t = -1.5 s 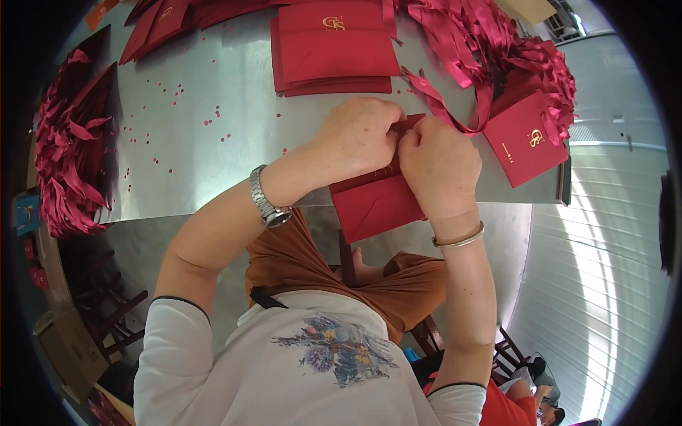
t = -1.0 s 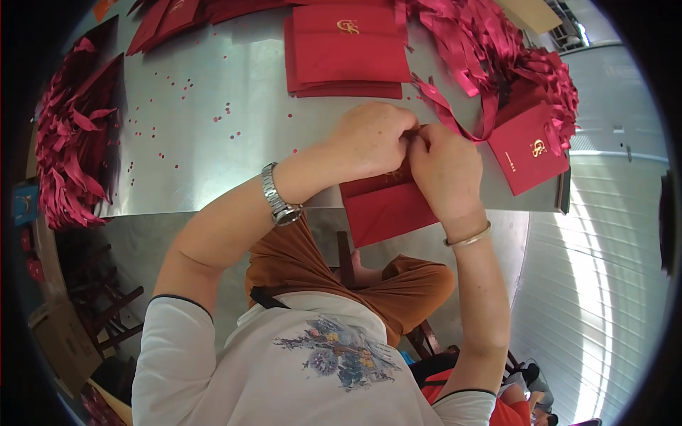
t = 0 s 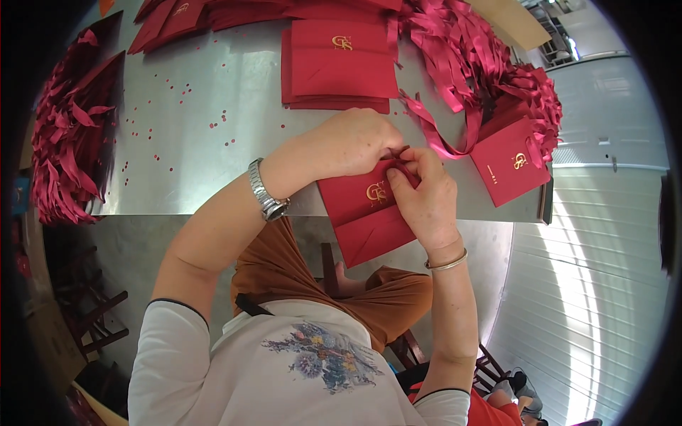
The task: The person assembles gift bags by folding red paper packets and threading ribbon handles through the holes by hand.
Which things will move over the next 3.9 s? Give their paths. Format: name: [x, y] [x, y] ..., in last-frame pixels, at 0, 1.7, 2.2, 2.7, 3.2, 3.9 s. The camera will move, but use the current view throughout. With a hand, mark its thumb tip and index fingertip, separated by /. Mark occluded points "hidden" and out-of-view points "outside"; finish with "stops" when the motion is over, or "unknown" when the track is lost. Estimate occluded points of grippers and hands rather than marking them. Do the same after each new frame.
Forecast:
red paper gift bag: [371, 204] [410, 200] [406, 194] [402, 174] [394, 167] [398, 185]
red satin ribbon handle: [399, 153] hidden hidden [453, 188] [437, 194] [454, 214]
left hand: [378, 150]/[383, 147] [392, 164]/[395, 156] [403, 168]/[404, 160] [390, 129]/[392, 123] [379, 121]/[384, 114] [384, 147]/[389, 138]
right hand: [395, 171]/[410, 158] [418, 173]/[428, 153] [428, 175]/[442, 157] [425, 249]/[429, 241] [444, 253]/[443, 248] [467, 285]/[470, 269]

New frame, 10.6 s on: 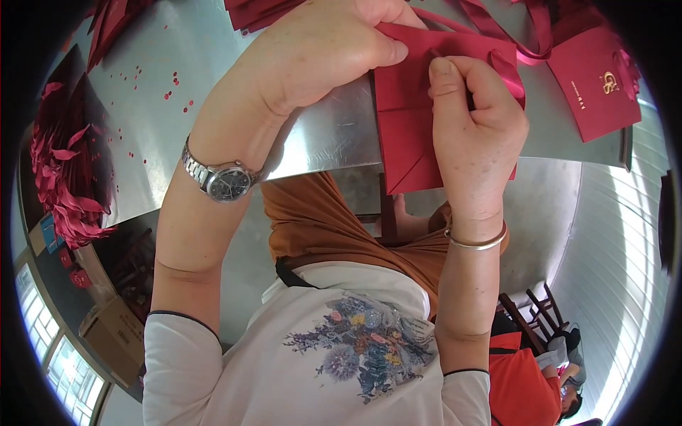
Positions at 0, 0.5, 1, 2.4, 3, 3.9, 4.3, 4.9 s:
red paper gift bag: [443, 109] [444, 109] [459, 103] [464, 97] [465, 99] [468, 97] [469, 97] [465, 101]
red satin ribbon handle: [515, 85] [512, 84] [532, 94] [531, 90] [529, 81] [531, 75] [533, 78] [536, 80]
left hand: [407, 53]/[424, 49] [411, 56]/[430, 50] [396, 45]/[414, 33] [417, 51]/[425, 49] [414, 50]/[421, 47] [412, 42]/[424, 32] [414, 52]/[424, 45] [420, 54]/[432, 41]
right hand: [434, 64]/[438, 72] [435, 62]/[438, 76] [431, 62]/[436, 66] [445, 69]/[450, 67] [439, 63]/[445, 68] [437, 50]/[448, 67] [439, 66]/[444, 69] [433, 68]/[439, 71]

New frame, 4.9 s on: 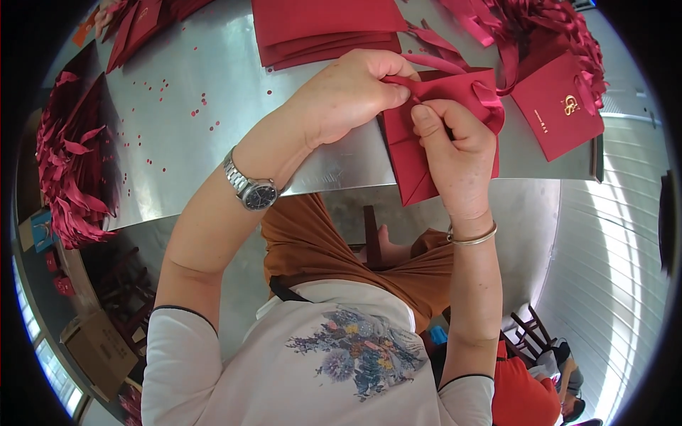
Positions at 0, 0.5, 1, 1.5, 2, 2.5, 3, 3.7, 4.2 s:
red satin ribbon handle: [496, 113] [489, 113] [489, 110] [492, 104] [501, 122] [500, 122] [495, 117] [498, 126] [497, 128]
left hand: [405, 97]/[415, 85] [404, 98]/[412, 91] [404, 97]/[412, 89] [400, 93]/[407, 84] [400, 98]/[407, 91] [413, 98]/[424, 91] [411, 99]/[419, 92] [412, 103]/[417, 96] [412, 108]/[419, 100]
right hand: [415, 109]/[419, 111] [420, 103]/[420, 107] [419, 107]/[420, 111] [420, 97]/[426, 111] [425, 129]/[431, 127] [427, 121]/[431, 118] [422, 113]/[424, 119] [436, 114]/[434, 122] [436, 117]/[434, 128]

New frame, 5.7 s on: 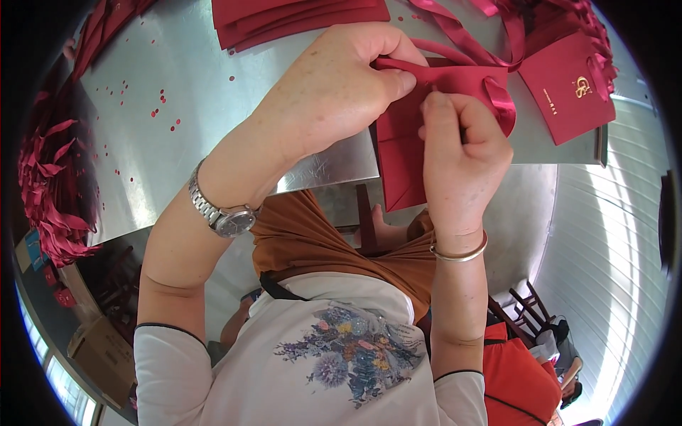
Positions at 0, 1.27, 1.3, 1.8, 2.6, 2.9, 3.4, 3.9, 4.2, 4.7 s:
red paper gift bag: [437, 133] [446, 128] [445, 128] [451, 119] [456, 112] [436, 100] [430, 100] [424, 100] [419, 104] [417, 103]
red satin ribbon handle: [506, 112] [511, 103] [512, 102] [522, 112] [471, 73] [426, 57] [299, 58] [363, 66] [357, 69] [354, 69]
left hand: [404, 78]/[414, 72] [402, 78]/[415, 66] [401, 75]/[415, 64] [408, 54]/[426, 59] [373, 87]/[384, 88] [336, 70]/[344, 69] [202, 34]/[209, 21] [343, 48]/[338, 42] [323, 23]/[327, 20] [320, 18]/[320, 15]
right hand: [429, 94]/[429, 106] [424, 84]/[429, 98] [423, 81]/[426, 95] [420, 94]/[435, 108] [416, 147]/[426, 138] [417, 161]/[477, 117] unknown

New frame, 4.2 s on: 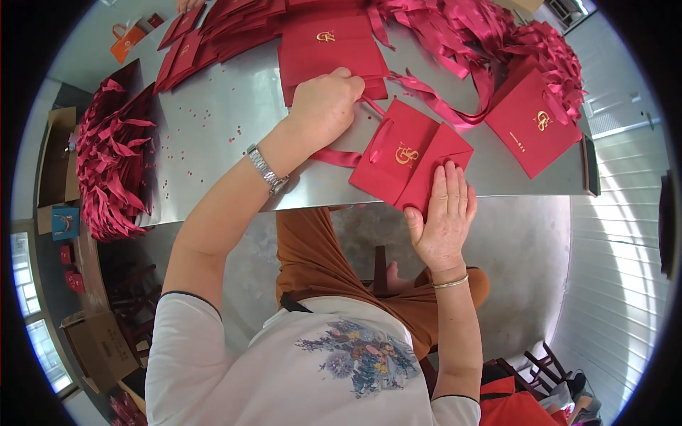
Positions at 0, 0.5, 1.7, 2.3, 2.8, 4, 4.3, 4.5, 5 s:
red paper gift bag: [411, 158] [409, 157] [363, 160] [356, 153] [359, 152] [354, 129] stops
red satin ribbon handle: [371, 134] [368, 134] [347, 41] [346, 98] [346, 98] hidden hidden hidden hidden
red satin ribbon: [448, 113] [448, 113] [448, 113] [431, 93] [436, 117] [402, 87] stops
left hand: [348, 100]/[351, 98] [346, 97]/[346, 95] [266, 110]/[268, 96] [335, 192]/[328, 152] [345, 184]/[336, 152] [338, 154]/[326, 128] stops
right hand: [405, 206]/[440, 167] [404, 205]/[438, 166] [412, 208]/[411, 179] [420, 95]/[420, 75] [443, 76]/[445, 73] [368, 114]/[363, 108] stops

